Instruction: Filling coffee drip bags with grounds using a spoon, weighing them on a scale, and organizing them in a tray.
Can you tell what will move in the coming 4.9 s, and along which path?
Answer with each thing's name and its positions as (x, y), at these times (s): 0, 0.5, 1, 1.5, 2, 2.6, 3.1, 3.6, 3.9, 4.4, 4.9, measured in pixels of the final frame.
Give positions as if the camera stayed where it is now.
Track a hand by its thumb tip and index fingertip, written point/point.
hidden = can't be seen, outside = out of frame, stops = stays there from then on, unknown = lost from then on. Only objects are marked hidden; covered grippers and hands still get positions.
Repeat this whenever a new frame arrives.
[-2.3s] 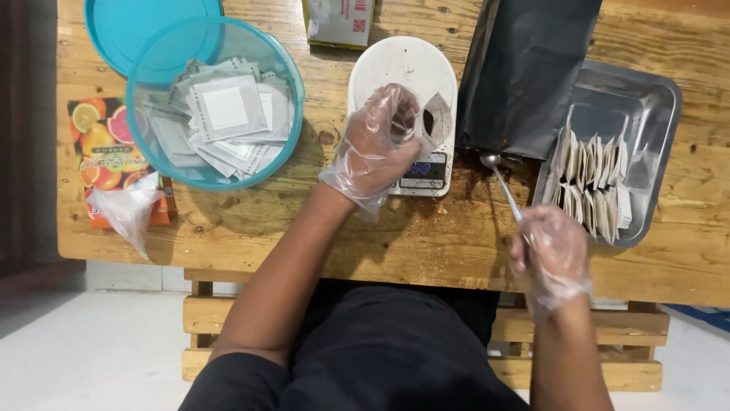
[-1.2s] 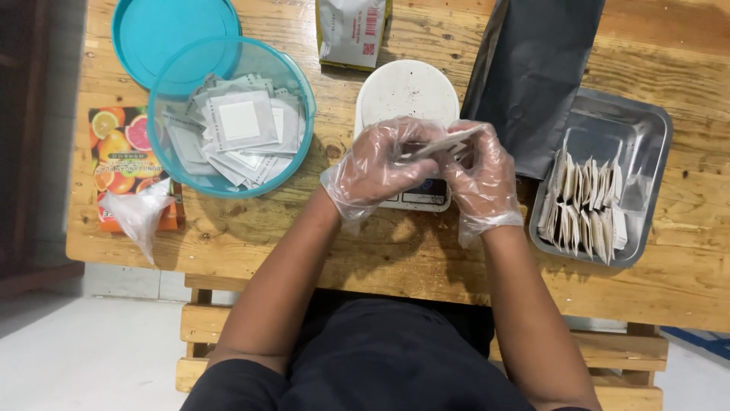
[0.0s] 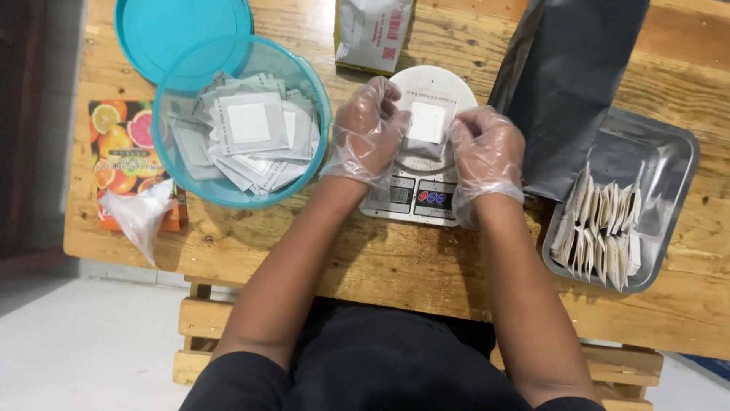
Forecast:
white coffee drip bag: (427, 122) (427, 123) (427, 123) (424, 117) (449, 127) (462, 178) (475, 207) (475, 204) (471, 204) (476, 202) (480, 199)
long metal spoon: (484, 221) (484, 221) (484, 221) (484, 221) (484, 221) (484, 221) (484, 221) (484, 221) (494, 204) (532, 213) (547, 214)
left hand: (405, 113)/(401, 103) (400, 120)/(398, 117) (401, 122)/(396, 113) (414, 124)/(409, 116) (434, 135)/(433, 141) (451, 190)/(468, 149) (461, 209)/(470, 189) (462, 207)/(453, 188) (459, 206)/(450, 187) (464, 206)/(454, 190) (456, 209)/(460, 188)
right hand: (452, 125)/(454, 119) (470, 128)/(465, 127) (472, 125)/(471, 121) (427, 130)/(438, 127) (438, 144)/(457, 122) (459, 190)/(472, 166) (471, 214)/(489, 186) (482, 209)/(492, 212) (472, 203)/(483, 209) (502, 204)/(509, 198) (530, 208)/(525, 199)

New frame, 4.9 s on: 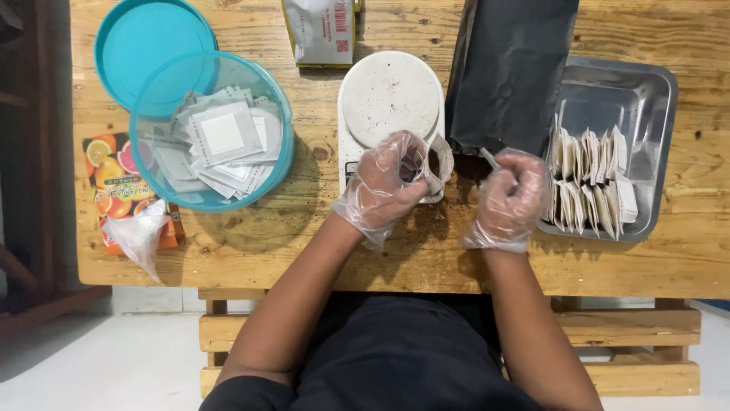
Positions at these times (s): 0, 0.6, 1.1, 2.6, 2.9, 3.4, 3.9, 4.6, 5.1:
white coffee drip bag: (439, 163) (439, 160) (448, 171) (421, 145) (442, 158) (482, 190) (478, 188) (479, 192) (416, 158)
long metal spoon: (489, 159) (533, 198) (472, 194) (528, 176) (513, 180) (520, 167) hidden hidden hidden
left hand: (423, 179)/(424, 159) (417, 170)/(414, 154) (423, 174)/(422, 153) (408, 151)/(398, 141) (443, 170)/(421, 150) (458, 195)/(459, 185) (457, 195)/(459, 175) (473, 195)/(483, 182) (397, 161)/(396, 157)
right hand: (506, 170)/(497, 161) (611, 235)/(600, 233) (495, 215)/(491, 202) (590, 211)/(589, 202) (561, 201)/(554, 195) (535, 199)/(532, 188) (476, 188)/(474, 162) (459, 195)/(488, 169) (432, 158)/(441, 149)

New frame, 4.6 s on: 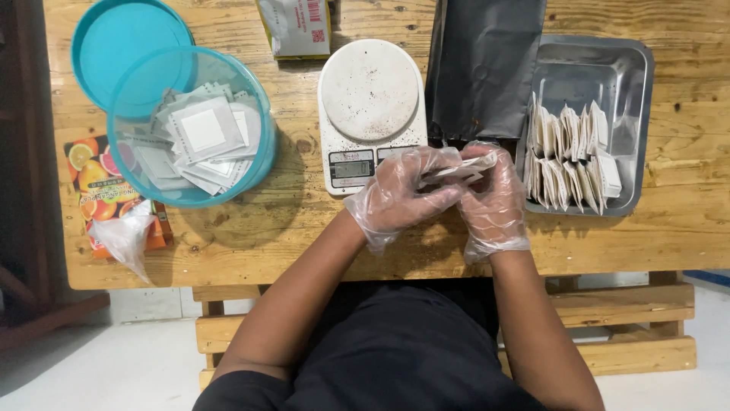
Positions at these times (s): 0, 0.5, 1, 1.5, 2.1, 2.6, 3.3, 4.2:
white coffee drip bag: (460, 171) (396, 142) (370, 93) (362, 96) (362, 96) (362, 96) (363, 81) (534, 96)
left hand: (452, 173)/(461, 160) (377, 145)/(376, 141) (349, 96)/(348, 99) (336, 97)/(331, 97) (336, 125)/(330, 123) (340, 111)/(328, 95) (345, 91)/(350, 81) (513, 89)/(516, 84)
right hand: (442, 177)/(469, 149) (413, 141)/(421, 132) (389, 90)/(390, 86) (411, 96)/(410, 83) (413, 115)/(412, 103) (397, 104)/(401, 93) (384, 90)/(393, 59) (545, 105)/(554, 98)

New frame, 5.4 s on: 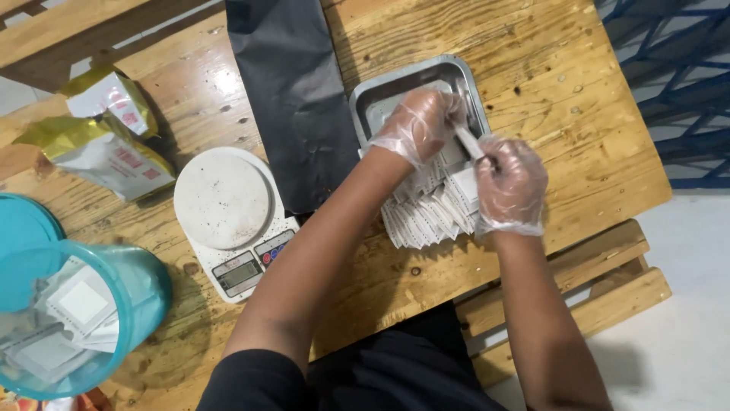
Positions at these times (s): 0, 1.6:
white coffee drip bag: (467, 139) (457, 159)
left hand: (453, 126)/(460, 124) (413, 126)/(405, 118)

